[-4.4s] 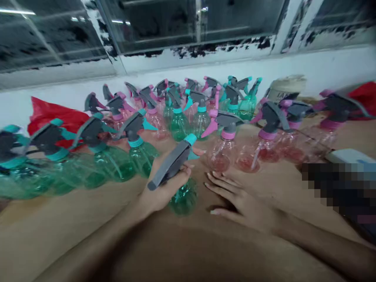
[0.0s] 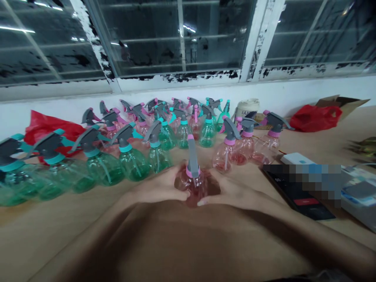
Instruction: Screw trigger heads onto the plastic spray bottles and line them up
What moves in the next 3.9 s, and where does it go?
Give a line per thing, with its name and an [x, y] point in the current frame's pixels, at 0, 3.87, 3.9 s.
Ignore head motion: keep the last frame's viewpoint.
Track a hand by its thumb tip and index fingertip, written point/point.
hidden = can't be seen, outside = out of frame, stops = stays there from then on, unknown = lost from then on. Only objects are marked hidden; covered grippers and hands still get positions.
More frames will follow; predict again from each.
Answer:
pink spray bottle: [193, 179] [168, 179] [168, 180]
left hand: [195, 197]/[204, 166] [174, 173]/[178, 167] [174, 173]/[178, 167]
right hand: [201, 205]/[196, 173] [198, 200]/[191, 183] [198, 200]/[191, 183]

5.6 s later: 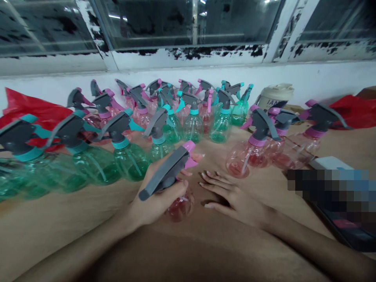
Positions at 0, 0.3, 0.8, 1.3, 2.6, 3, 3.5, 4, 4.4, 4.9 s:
pink spray bottle: [177, 190] [178, 191] [176, 192] [173, 194] [177, 192] [179, 194] [203, 184] [199, 160] [194, 151] [193, 148]
right hand: [209, 208]/[200, 185] [210, 209]/[200, 185] [210, 209]/[200, 185] [210, 208]/[200, 186] [210, 208]/[200, 185] [209, 212]/[200, 184] [190, 216]/[197, 178] [193, 178]/[202, 156] [189, 164]/[199, 145] [207, 170]/[212, 145]

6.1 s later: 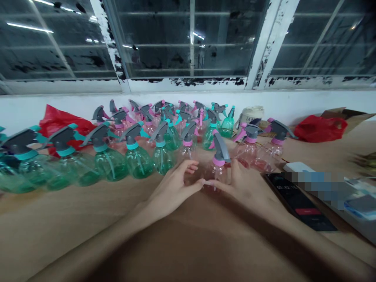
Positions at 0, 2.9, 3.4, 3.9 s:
pink spray bottle: [217, 170] [182, 177] [181, 176] hidden
left hand: [205, 180]/[201, 166] [191, 172]/[196, 160] [191, 171]/[198, 161] unknown
right hand: [211, 181]/[224, 164] [207, 166]/[202, 153] [207, 197]/[204, 180] [207, 197]/[204, 180]

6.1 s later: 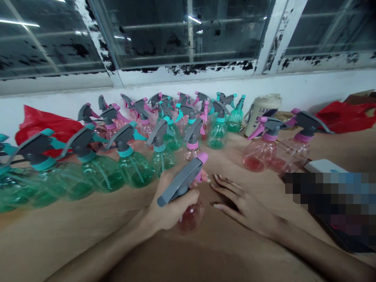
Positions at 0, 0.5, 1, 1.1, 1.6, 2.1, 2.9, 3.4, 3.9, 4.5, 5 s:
left hand: [194, 192]/[205, 184] [197, 190]/[199, 188] [197, 189]/[202, 186] [197, 189]/[204, 187] [197, 189]/[207, 178] [198, 189]/[203, 183] [197, 188]/[203, 188] [197, 191]/[203, 186] [198, 190]/[204, 181] [200, 189]/[207, 175] [196, 192]/[208, 186]

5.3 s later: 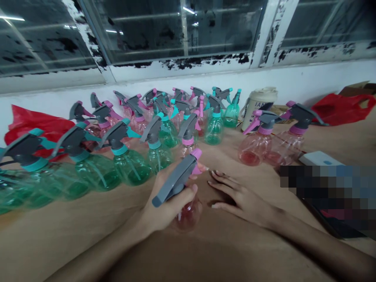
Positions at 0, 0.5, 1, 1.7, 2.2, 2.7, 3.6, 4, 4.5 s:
pink spray bottle: [201, 194] [228, 189] [235, 165] [221, 148] [225, 145] stops
pink spray bottle: [257, 141] [257, 141] [257, 141] [257, 141] [257, 141] [258, 140] [248, 189] [217, 206] [194, 204]
right hand: [216, 208]/[209, 182] [211, 226]/[213, 176] [224, 176]/[232, 155] [211, 157]/[223, 138] [272, 144]/[274, 141] [255, 138]/[264, 126] [244, 219]/[247, 182] [224, 248]/[220, 202] [232, 207]/[225, 183]

